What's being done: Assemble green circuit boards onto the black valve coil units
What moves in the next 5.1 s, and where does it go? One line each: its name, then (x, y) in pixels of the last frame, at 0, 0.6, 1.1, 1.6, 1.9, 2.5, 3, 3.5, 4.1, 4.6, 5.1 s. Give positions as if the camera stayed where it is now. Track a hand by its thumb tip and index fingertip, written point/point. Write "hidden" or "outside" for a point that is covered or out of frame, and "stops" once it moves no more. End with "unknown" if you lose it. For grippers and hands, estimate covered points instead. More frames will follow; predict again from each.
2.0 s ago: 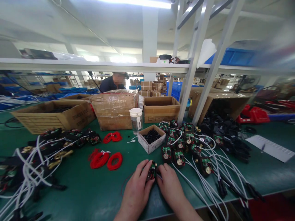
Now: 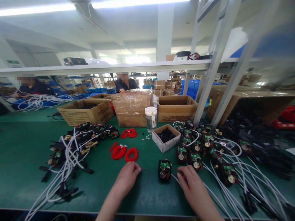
thin red sealing ring: (142, 177) (152, 172) (158, 171) (166, 175) (167, 171) (164, 165) (165, 164) (164, 164) (164, 165) (164, 168) (163, 168)
left hand: (138, 168)/(139, 172) (148, 169)/(148, 173) (152, 164)/(151, 169) (161, 172)/(163, 166) (161, 169)/(164, 167) (159, 162)/(162, 162) (161, 160)/(163, 160) (159, 162)/(163, 162) (160, 159)/(162, 162) (157, 163)/(160, 164) (157, 164)/(159, 163)
right hand: (179, 174)/(176, 173) (157, 173)/(152, 170) (160, 170)/(159, 171) (169, 175)/(166, 176) (171, 172)/(167, 173) (169, 168)/(165, 168) (170, 163)/(168, 168) (170, 163)/(168, 165) stops

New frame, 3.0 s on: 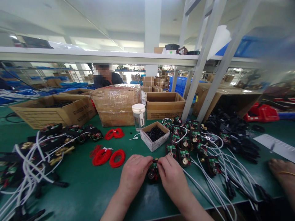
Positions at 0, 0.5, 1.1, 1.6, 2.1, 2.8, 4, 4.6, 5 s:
thin red sealing ring: (154, 166) (154, 167) (154, 167) (154, 171) (153, 172) (154, 173) (154, 176) (154, 187) (155, 190)
left hand: (150, 162)/(152, 161) (148, 163)/(152, 163) (149, 161)/(151, 163) (146, 165)/(149, 165) (145, 166)/(149, 165) (147, 165)/(149, 165) (146, 171)/(147, 174) (147, 190)/(146, 196) (154, 194)/(153, 199)
right hand: (160, 164)/(158, 168) (160, 163)/(157, 166) (161, 165)/(158, 164) (162, 165)/(158, 165) (160, 165)/(158, 164) (159, 164)/(158, 164) (161, 168)/(161, 172) (163, 197)/(161, 199) (160, 194)/(157, 196)

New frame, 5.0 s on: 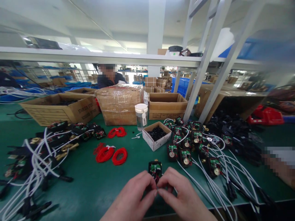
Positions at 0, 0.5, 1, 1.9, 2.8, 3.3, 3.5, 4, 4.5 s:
thin red sealing ring: (156, 187) (156, 180) (155, 171) hidden hidden hidden hidden hidden hidden
left hand: (155, 191)/(155, 196) (147, 189)/(152, 190) (148, 170)/(150, 173) (148, 166)/(150, 168) (149, 163)/(152, 162) (148, 169)/(150, 163) (147, 167)/(149, 164) (149, 164)/(150, 165) (152, 162)/(152, 164)
right hand: (161, 191)/(158, 193) (162, 177)/(162, 182) (162, 169)/(162, 174) (162, 166)/(159, 168) (162, 165)/(161, 164) (160, 164)/(159, 163) stops

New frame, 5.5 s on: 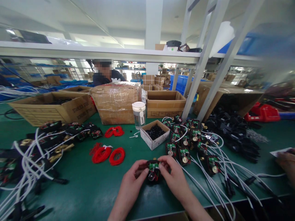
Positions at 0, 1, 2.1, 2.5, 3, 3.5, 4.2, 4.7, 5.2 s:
small black rubber piece: hidden hidden hidden hidden hidden hidden hidden (155, 132) (164, 174)
left hand: (149, 169)/(150, 164) (147, 173)/(148, 165) (150, 181)/(149, 166) (148, 185)/(145, 159) (149, 187)/(148, 164) (149, 186)/(148, 165) (149, 185)/(148, 163) (150, 185)/(149, 162) (150, 182)/(148, 162)
right hand: (161, 165)/(157, 162) (162, 181)/(157, 161) (159, 181)/(155, 160) (168, 178)/(163, 166) (167, 174)/(163, 177) (165, 187)/(157, 181) (146, 134)/(148, 131) (156, 131)/(157, 134) (163, 177)/(163, 172)

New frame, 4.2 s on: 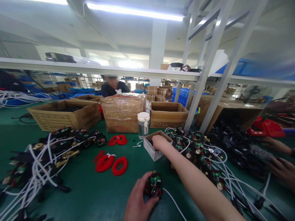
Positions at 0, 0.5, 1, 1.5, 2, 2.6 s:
small black rubber piece: hidden (159, 143) (168, 186) (170, 186) (168, 188) (162, 184)
right hand: (149, 143)/(151, 141) (160, 141)/(161, 144) (167, 190)/(166, 184) (170, 189)/(167, 185) (169, 187)/(166, 186) (164, 186)/(162, 188)

